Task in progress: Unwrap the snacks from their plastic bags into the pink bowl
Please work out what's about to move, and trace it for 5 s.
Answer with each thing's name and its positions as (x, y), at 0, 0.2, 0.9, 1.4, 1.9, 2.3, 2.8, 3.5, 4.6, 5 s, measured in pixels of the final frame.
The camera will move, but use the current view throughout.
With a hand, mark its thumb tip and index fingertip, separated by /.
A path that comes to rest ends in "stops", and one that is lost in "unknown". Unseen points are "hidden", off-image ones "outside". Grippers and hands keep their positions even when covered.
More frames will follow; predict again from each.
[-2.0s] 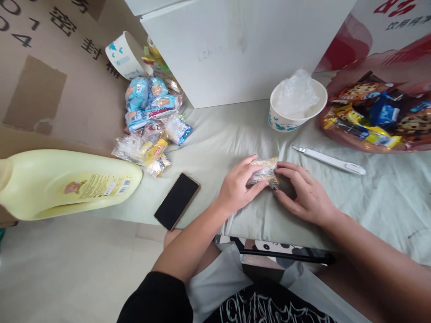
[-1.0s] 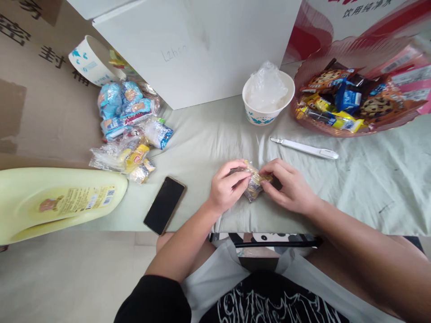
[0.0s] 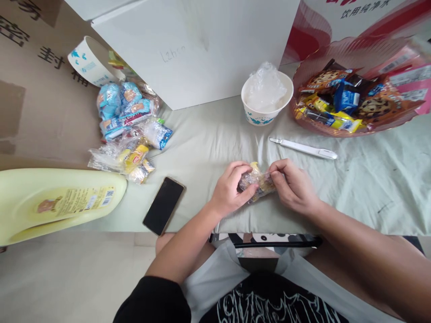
yellow snack packet: (258, 181) (258, 182) (259, 185) (256, 184) (253, 183) (243, 176) (243, 176) (245, 176) (238, 173) (239, 172)
brown cookie packet: hidden hidden (256, 201) (253, 201) (248, 194) hidden hidden hidden hidden hidden
clear plastic wrap: (257, 183) (258, 184) (265, 196) (262, 194) (249, 182) (249, 180) (253, 185) (255, 185) (251, 181) (252, 181)
left hand: (256, 184)/(253, 171) (254, 190)/(257, 173) (260, 188)/(258, 176) (248, 178)/(251, 179) (215, 158)/(216, 164) (196, 157)/(196, 153) (221, 163)/(223, 164) (222, 163)/(225, 163) (218, 160)/(217, 164) (218, 161)/(218, 164)
right hand: (270, 172)/(269, 176) (270, 174)/(271, 178) (265, 187)/(278, 200) (264, 185)/(280, 199) (267, 177)/(282, 193) (290, 167)/(283, 167) (263, 183)/(264, 189) (268, 177)/(268, 185) (271, 172)/(274, 178) (267, 176)/(274, 180)

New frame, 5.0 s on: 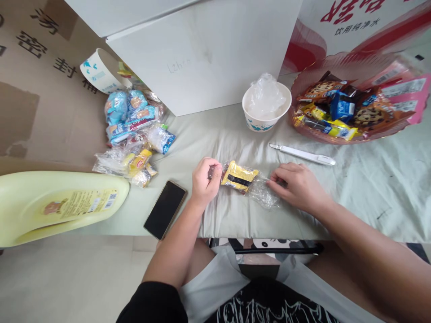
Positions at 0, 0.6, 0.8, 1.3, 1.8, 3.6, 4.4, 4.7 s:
yellow snack packet: (240, 177) (243, 179) (244, 177) (246, 174) (254, 165) (242, 179) (242, 155) (242, 155)
brown cookie packet: hidden hidden hidden (245, 183) (252, 157) (244, 168) (251, 167) (251, 166)
clear plastic wrap: (253, 186) (254, 183) (254, 181) (255, 176) (257, 160) (257, 166) (255, 160) (253, 160)
left hand: (220, 166)/(220, 169) (223, 168)/(224, 173) (222, 167)/(222, 171) (216, 164)/(216, 167) (218, 162)/(212, 163) (217, 165)/(217, 171) (215, 160)/(216, 167) (226, 167)/(220, 160)
right hand: (268, 180)/(274, 185) (272, 177)/(280, 183) (276, 172)/(284, 178) (286, 167)/(288, 171) (304, 153)/(298, 151) (296, 162)/(300, 150) (304, 162)/(302, 161) (293, 169)/(291, 171)

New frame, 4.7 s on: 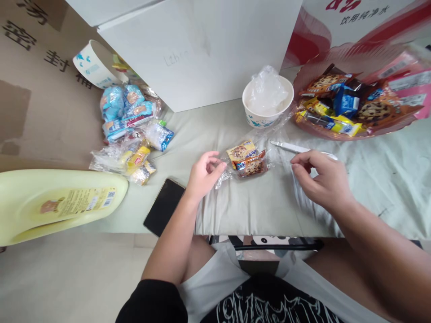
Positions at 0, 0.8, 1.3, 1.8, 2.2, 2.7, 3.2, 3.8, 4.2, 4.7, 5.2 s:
yellow snack packet: (242, 153) (251, 159) (273, 166) (296, 155) (282, 157) (300, 148) (364, 137) (405, 92) (328, 101) (318, 103) (326, 102)
brown cookie packet: (251, 163) (259, 174) (259, 172) (271, 161) (262, 170) (273, 155) (302, 144) (341, 116) (366, 97) (370, 92) (370, 92)
clear plastic wrap: (253, 157) (243, 169) (257, 174) (246, 166) (233, 162) (228, 158) (226, 156) (224, 148) (227, 145) (221, 138) (218, 145)
left hand: (226, 164)/(219, 157) (222, 162)/(226, 163) (237, 171)/(235, 182) (206, 161)/(214, 165) (190, 157)/(197, 158) (181, 154)/(189, 157) (185, 154)/(191, 159) (186, 154)/(186, 162) (189, 153)/(192, 156) (192, 154)/(195, 156) (194, 155)/(195, 163)
right hand: (294, 166)/(292, 168) (268, 177)/(260, 167) (264, 182)/(258, 163) (288, 164)/(268, 152) (282, 167)/(269, 161) (295, 157)/(280, 148) (322, 156)/(323, 142) (398, 115)/(381, 97) (348, 116)/(364, 97) (305, 142)/(307, 123) (307, 135)/(315, 114)

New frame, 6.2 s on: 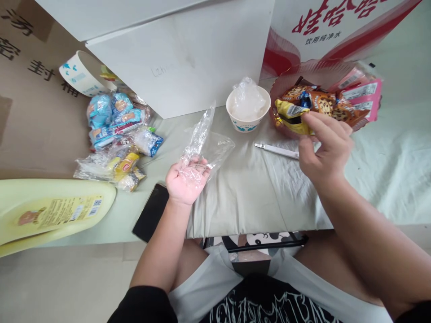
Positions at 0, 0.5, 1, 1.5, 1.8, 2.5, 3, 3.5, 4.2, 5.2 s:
clear plastic wrap: (203, 148) (206, 147) (235, 189) (232, 191) (230, 190) (235, 176) (234, 162) (232, 156) (246, 172) (238, 165)
left hand: (183, 157)/(185, 166) (183, 158)/(186, 163) (207, 176)/(204, 194) (207, 173)/(208, 187) (200, 173)/(206, 185) (207, 164)/(204, 151) (209, 168)/(186, 144) (195, 162)/(189, 157) (207, 192)/(199, 195) (199, 171)/(196, 170)
right hand: (300, 138)/(293, 120) (295, 137)/(299, 111) (246, 195)/(241, 152) (242, 192)/(244, 164) (252, 179)/(250, 184) (274, 153)/(276, 162) (274, 149)/(274, 155) (273, 160)/(264, 155) (286, 169)/(290, 149) (280, 166)/(281, 150)

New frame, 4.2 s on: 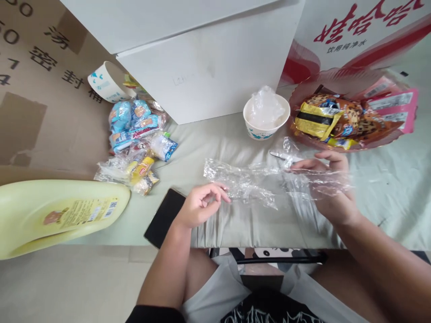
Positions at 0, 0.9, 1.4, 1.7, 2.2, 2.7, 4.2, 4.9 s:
clear plastic wrap: (266, 181) (254, 173) (253, 175) (251, 174) (253, 181) (249, 200) (254, 182) (260, 179)
left hand: (223, 200)/(215, 203) (213, 177)/(211, 175) (210, 178)/(213, 173) (210, 178)/(214, 172) (220, 191)/(223, 180) (232, 211)/(219, 201) (245, 188)/(253, 189) (245, 190)/(250, 195)
right hand: (312, 182)/(315, 160) (300, 176)/(301, 159) (296, 177)/(297, 160) (293, 178)/(288, 162) (288, 179)/(291, 167) (259, 204)/(258, 199) (261, 192)/(262, 172) (266, 187)/(266, 170)

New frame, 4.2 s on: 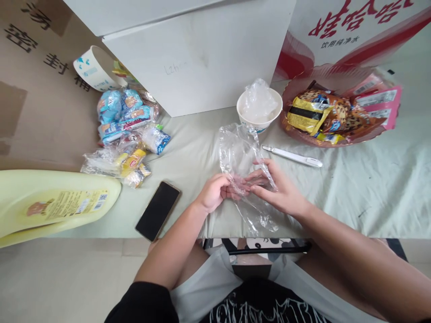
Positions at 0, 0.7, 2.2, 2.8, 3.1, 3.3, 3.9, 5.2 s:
clear plastic wrap: (244, 175) (250, 173) (247, 187) (242, 190) (245, 192) (244, 191) (244, 189) (242, 193)
left hand: (235, 181)/(243, 182) (235, 183)/(241, 188) (238, 183)/(240, 177) (236, 187)/(245, 180) (238, 187)/(238, 180) (242, 188)/(233, 175) (242, 181)/(241, 180) (244, 184)/(244, 182)
right hand: (250, 185)/(253, 166) (256, 180)/(257, 164) (260, 175)/(256, 163) (248, 187)/(249, 167) (253, 183)/(252, 167) (254, 181)/(254, 167) (252, 183)/(253, 168) (251, 185)/(255, 188)

